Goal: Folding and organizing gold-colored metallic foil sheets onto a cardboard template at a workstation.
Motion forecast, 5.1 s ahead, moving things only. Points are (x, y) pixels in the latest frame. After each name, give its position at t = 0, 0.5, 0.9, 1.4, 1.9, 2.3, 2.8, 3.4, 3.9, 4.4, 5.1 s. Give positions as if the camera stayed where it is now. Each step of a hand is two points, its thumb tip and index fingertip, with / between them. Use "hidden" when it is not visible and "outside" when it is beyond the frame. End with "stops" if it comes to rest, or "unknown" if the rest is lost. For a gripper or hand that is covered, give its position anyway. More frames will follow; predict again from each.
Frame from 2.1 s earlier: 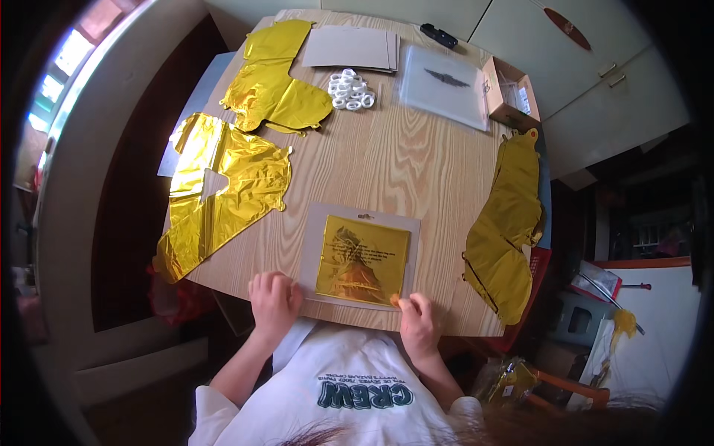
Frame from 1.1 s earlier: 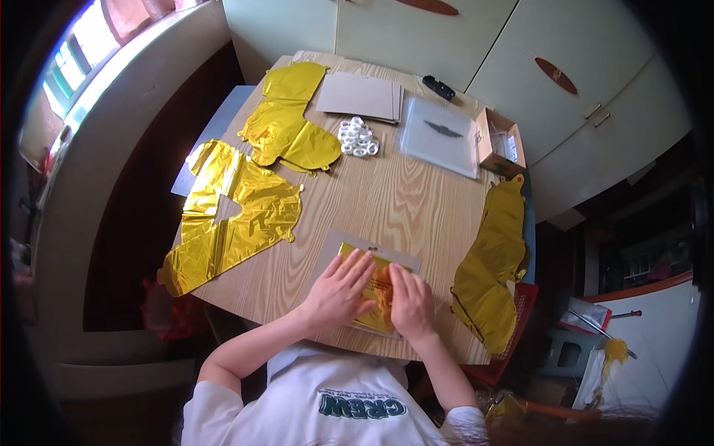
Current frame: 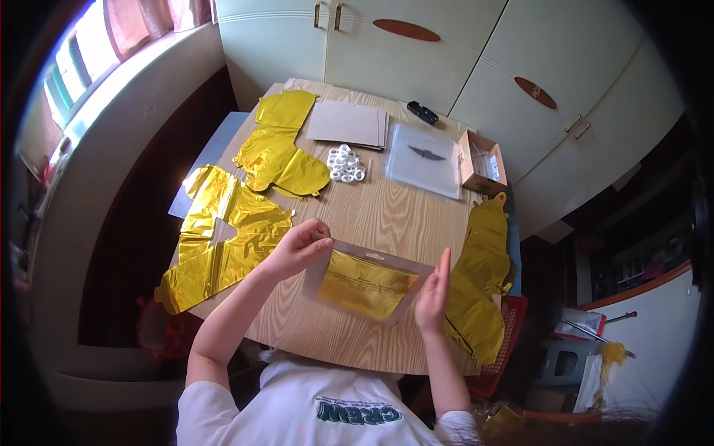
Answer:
packaged gold FALL balloon set: (364, 283) (373, 250) (381, 244) (375, 264) (372, 266) (372, 266) (370, 265) (364, 278) (364, 276) (363, 290) (353, 288)
left hand: (330, 242)/(327, 242) (333, 241)/(335, 234) (338, 275)/(349, 248) (360, 260)/(364, 239) (373, 260)/(364, 226) (374, 259)/(368, 230) (364, 253)/(348, 219) (321, 330)/(329, 290) (310, 261)/(320, 249) (321, 249)/(325, 250) (308, 247)/(318, 248)
right hand: (430, 275)/(446, 250) (403, 264)/(399, 250) (392, 288)/(395, 265) (385, 298)/(391, 282) (373, 273)/(379, 247) (371, 273)/(376, 246) (377, 271)/(379, 247) (407, 312)/(396, 301) (409, 280)/(407, 271) (407, 271)/(400, 268) (397, 303)/(396, 290)

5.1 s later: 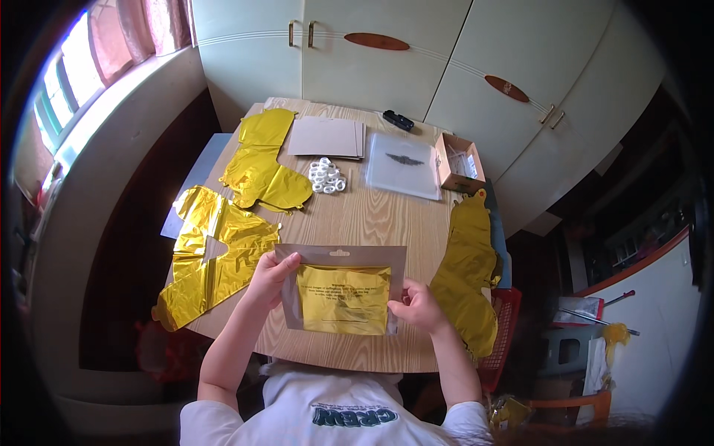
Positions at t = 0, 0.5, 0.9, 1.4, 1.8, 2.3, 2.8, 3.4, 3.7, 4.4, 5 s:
packaged gold FALL balloon set: (341, 291) (347, 296) (351, 309) (354, 301) (352, 304) (356, 329) (343, 348) (360, 311) (356, 302) (543, 352) hidden
left hand: (295, 255)/(304, 255) (300, 260)/(311, 260) (311, 278)/(319, 275) (305, 268)/(318, 274) (299, 291)/(313, 290) (308, 319)/(319, 313) (303, 318)/(337, 321) (315, 313)/(319, 303) (319, 306)/(326, 295) (417, 390)/(447, 380) (333, 351)/(353, 336)
right hand: (385, 302)/(383, 291) (391, 301)/(391, 272) (386, 294)/(378, 285) (406, 277)/(389, 281) (399, 307)/(386, 309) (404, 332)/(386, 316) (382, 337)/(354, 333) (392, 318)/(402, 314) (388, 313)/(398, 308) (530, 377)/(533, 373) (452, 342)/(461, 338)

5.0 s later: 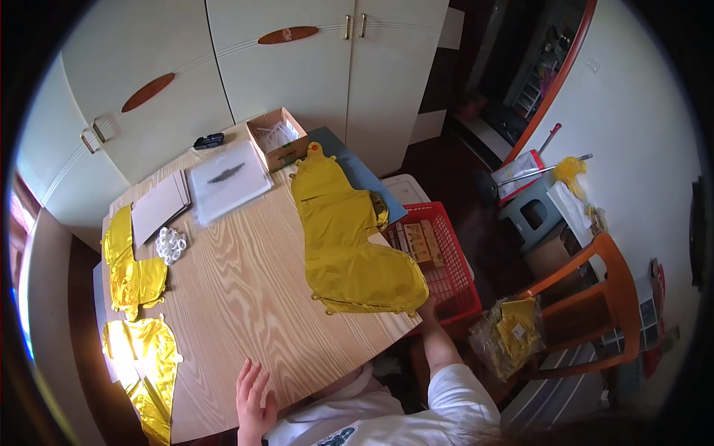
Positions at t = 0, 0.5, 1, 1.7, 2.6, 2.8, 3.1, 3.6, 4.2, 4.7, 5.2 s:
gold foil letter A balloon: (147, 370) (147, 370) (147, 370) (147, 370) (146, 367) (136, 376) (137, 365) (122, 375) (106, 382) hidden hidden
left hand: (268, 393)/(268, 373) (267, 390)/(267, 369) (341, 400)/(330, 371) (237, 437)/(236, 436) outside (146, 397)/(123, 393) (102, 370)/(103, 373) (91, 400)/(92, 399) unknown
right hand: (404, 296)/(412, 286) (417, 296)/(425, 290) (376, 366)/(374, 381) (212, 393)/(196, 378) (149, 346)/(152, 339) (127, 357)/(127, 346) (146, 354)/(129, 327) (189, 348)/(175, 330) (191, 347)/(177, 330) (189, 350)/(174, 332) (170, 387)/(154, 370)

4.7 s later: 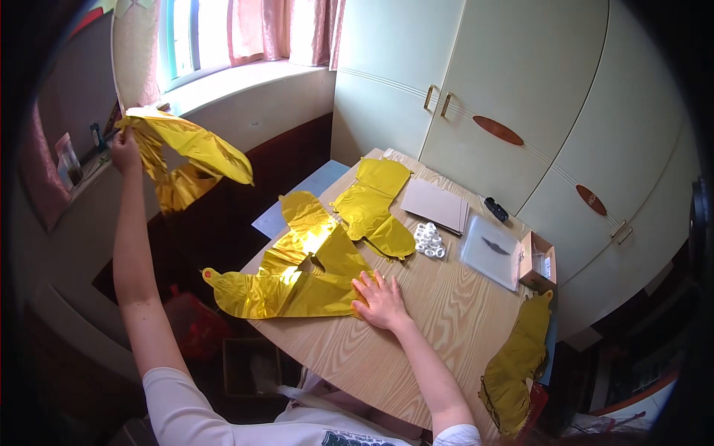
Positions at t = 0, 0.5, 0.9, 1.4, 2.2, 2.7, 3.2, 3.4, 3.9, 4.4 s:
gold foil letter A balloon: (182, 159) (181, 152) (210, 140) (234, 147) (430, 316) (432, 362) (435, 347) (429, 338) (422, 339) (420, 339)
left hand: (134, 123)/(131, 130) (157, 107)/(155, 108) (196, 55)/(189, 52) (218, 67)/(211, 64) (439, 345)/(429, 336) (417, 335)/(434, 310) (386, 345)/(395, 317) (370, 340)/(374, 312) (385, 367)/(407, 336) (380, 361)/(403, 341)
right hand: (352, 304)/(355, 280) (299, 298)/(300, 274) (305, 313)/(302, 288) (297, 320)/(298, 288) (451, 361)/(445, 358) (489, 353)/(482, 349) (473, 310)/(478, 300) (465, 306)/(474, 293) (446, 339)/(457, 318) (530, 262)/(539, 260)

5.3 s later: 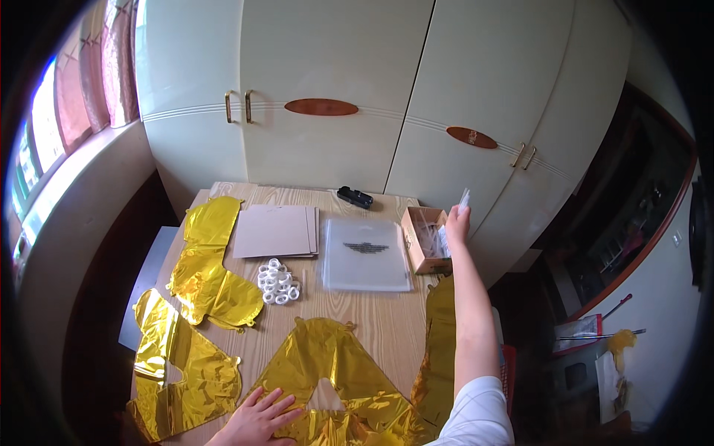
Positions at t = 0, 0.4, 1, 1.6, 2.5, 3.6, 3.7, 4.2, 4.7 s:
bunch of clear plastic straws: (459, 217) (402, 283) (326, 249) (326, 247) (319, 270) (312, 271) (315, 270) stops
right hand: (454, 205)/(457, 207) (392, 262)/(393, 272) (320, 240)/(328, 246) (321, 227)/(319, 233) (310, 264)/(326, 256) (300, 277)/(306, 248) (302, 260)/(307, 240) (305, 254)/(299, 246) (317, 247)/(312, 249)

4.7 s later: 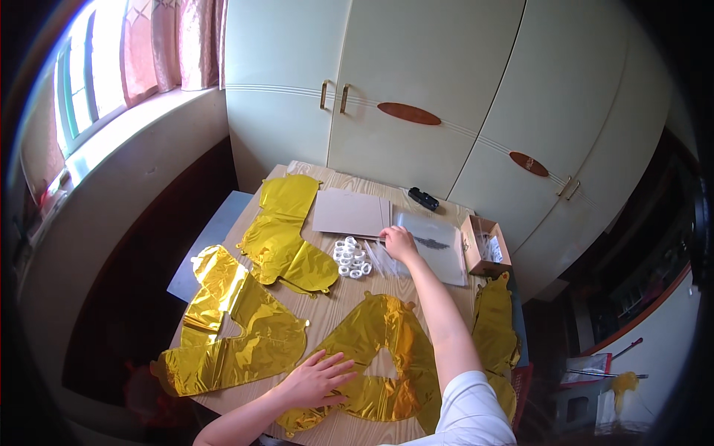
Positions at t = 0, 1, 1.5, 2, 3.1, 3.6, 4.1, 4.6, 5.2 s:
gold foil letter L balloon: (494, 339) (494, 339) (494, 339) (494, 339) (494, 339) (491, 353) stops
right hand: (386, 235)/(380, 236) (382, 272)/(380, 251) (383, 271)/(387, 258) (388, 268)/(397, 260) (481, 401)/(499, 371) (467, 385)/(470, 375) (480, 380)/(478, 376) (474, 397)/(482, 385) (505, 370)/(504, 373)

